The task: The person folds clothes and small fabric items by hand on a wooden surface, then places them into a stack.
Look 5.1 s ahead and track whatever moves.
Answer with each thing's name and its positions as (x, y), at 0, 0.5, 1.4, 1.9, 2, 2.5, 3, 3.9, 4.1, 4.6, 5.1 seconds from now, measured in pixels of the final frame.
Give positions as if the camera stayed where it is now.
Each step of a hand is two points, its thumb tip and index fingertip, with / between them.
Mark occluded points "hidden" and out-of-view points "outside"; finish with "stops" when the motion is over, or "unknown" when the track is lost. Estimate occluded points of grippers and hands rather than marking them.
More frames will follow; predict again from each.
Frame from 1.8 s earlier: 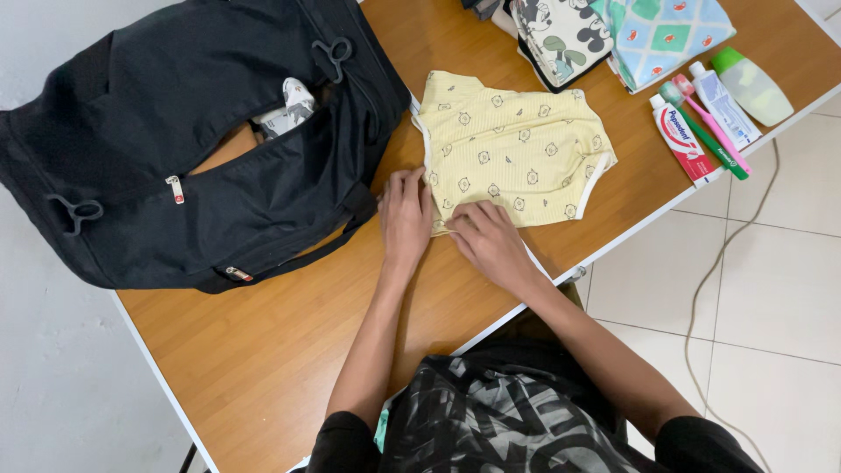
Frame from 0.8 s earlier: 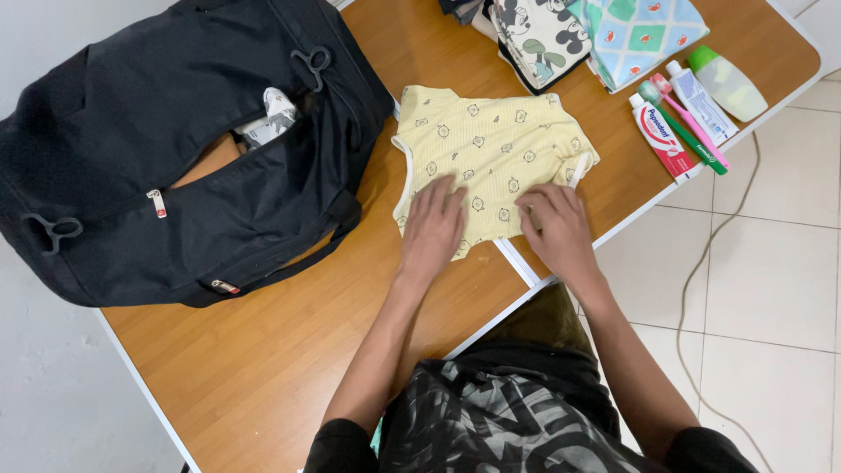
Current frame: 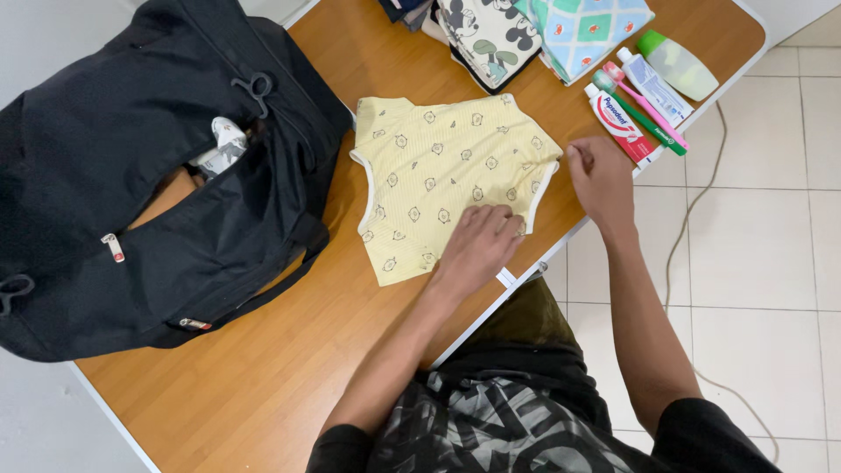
left hand: (519, 239)/(515, 220) (525, 232)/(522, 227) (433, 194)/(424, 167) (414, 206)/(399, 167) (414, 208)/(397, 170) (432, 165)/(422, 136) (432, 165)/(421, 124) (428, 190)/(412, 156) (425, 192)/(411, 156) (421, 192)/(410, 156) (401, 196)/(392, 159)
right hand: (570, 149)/(573, 148) (563, 141)/(571, 139) (467, 180)/(472, 146) (488, 180)/(500, 139) (490, 181)/(506, 140) (446, 158)/(446, 122) (452, 152)/(462, 108) (457, 155)/(468, 111) (460, 153)/(470, 116) (478, 180)/(485, 141) (485, 177)/(492, 138)

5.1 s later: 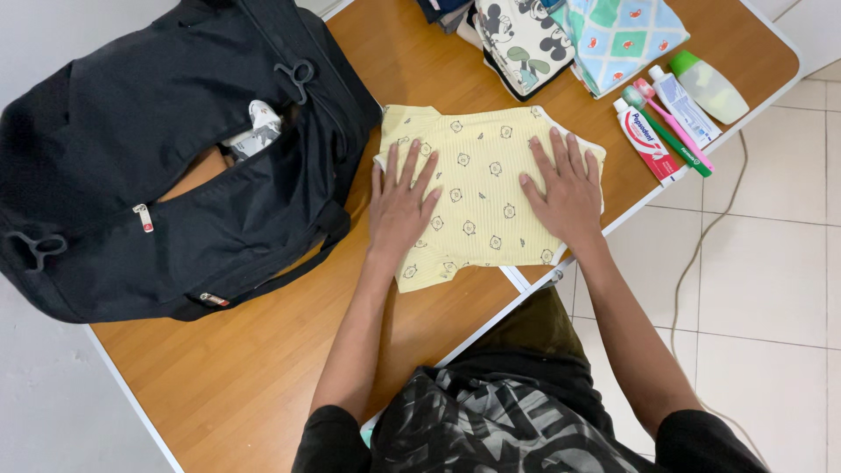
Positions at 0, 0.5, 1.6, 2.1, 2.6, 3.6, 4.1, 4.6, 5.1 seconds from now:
left hand: (440, 190)/(435, 153) (481, 217)/(478, 184) (464, 266)/(461, 251) (472, 253)/(466, 247) (443, 257)/(441, 246) (435, 204)/(422, 198) (434, 168)/(425, 164) (433, 171)/(424, 163) (489, 202)/(481, 167)
right hand: (524, 178)/(534, 140) (486, 207)/(490, 169) (525, 207)/(530, 174) (510, 258)/(501, 236) (567, 232)/(563, 222) (550, 180)/(549, 165) (531, 157)/(528, 155) (531, 166)/(526, 159) (492, 183)/(494, 148)

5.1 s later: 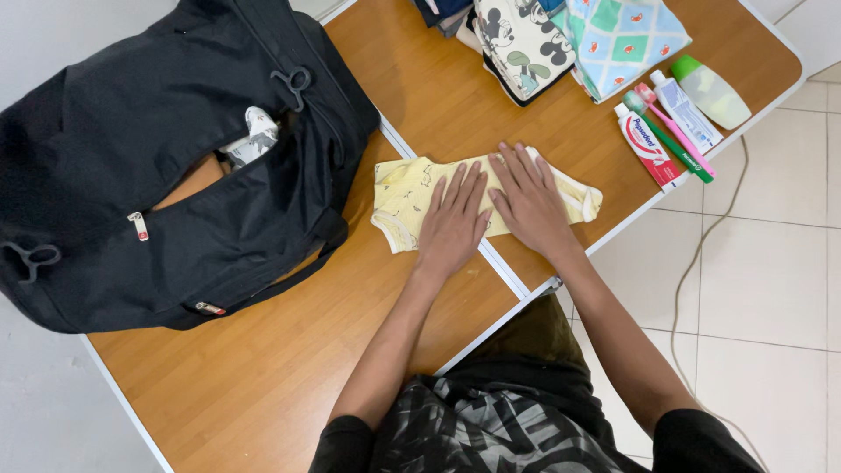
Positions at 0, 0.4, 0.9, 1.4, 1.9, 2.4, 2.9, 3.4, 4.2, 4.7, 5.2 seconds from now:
yellow patterned baby onesie: (485, 198) (482, 198) (478, 201) (482, 200) (486, 199) (484, 201) (490, 215) stops
left hand: (490, 210)/(481, 174) (473, 217)/(467, 177) (432, 214)/(408, 173) (488, 207)/(479, 168) (491, 207)/(480, 166) (459, 216)/(455, 175) (466, 232)/(460, 190) (466, 184)/(461, 179) (500, 216)/(495, 188) (496, 231)/(496, 190) (464, 232)/(464, 192)
right hand: (493, 191)/(495, 155) (493, 193)/(496, 154) (493, 194)/(498, 155) (493, 195)/(507, 151) (517, 191)/(538, 149) (518, 191)/(538, 150) (525, 207)/(545, 162) (523, 174)/(525, 169) (512, 197)/(514, 173) (508, 206)/(513, 167) (516, 207)/(530, 167)

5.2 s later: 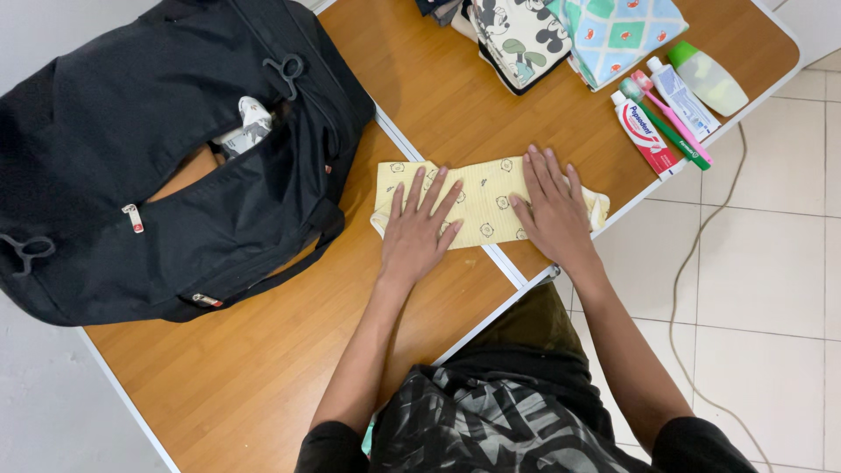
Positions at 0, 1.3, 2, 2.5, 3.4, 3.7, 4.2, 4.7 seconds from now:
yellow patterned baby onesie: (488, 202) (493, 205) (503, 202) (511, 200) (510, 201) (509, 205) (503, 201) (498, 206)
left hand: (460, 221)/(459, 181) (435, 206)/(420, 173) (425, 210)/(417, 173) (408, 186)/(408, 161) (412, 195)/(413, 185) (402, 208)/(408, 191) (444, 214)/(439, 175) (455, 221)/(444, 179)
right hand: (512, 196)/(527, 155) (506, 189)/(506, 154) (450, 199)/(449, 165) (452, 197)/(456, 160) (450, 186)/(447, 171) (459, 203)/(452, 186) (477, 216)/(455, 187) (481, 202)/(471, 179)

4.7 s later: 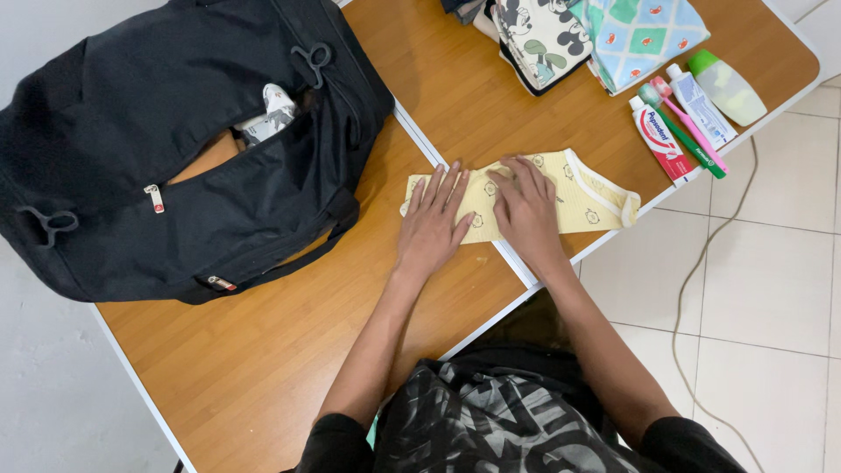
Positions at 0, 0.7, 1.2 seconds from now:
left hand: (473, 214)/(464, 172) (480, 199)/(472, 158) (492, 210)/(472, 162)
right hand: (499, 196)/(491, 173) (495, 193)/(500, 164) (526, 187)/(540, 146)

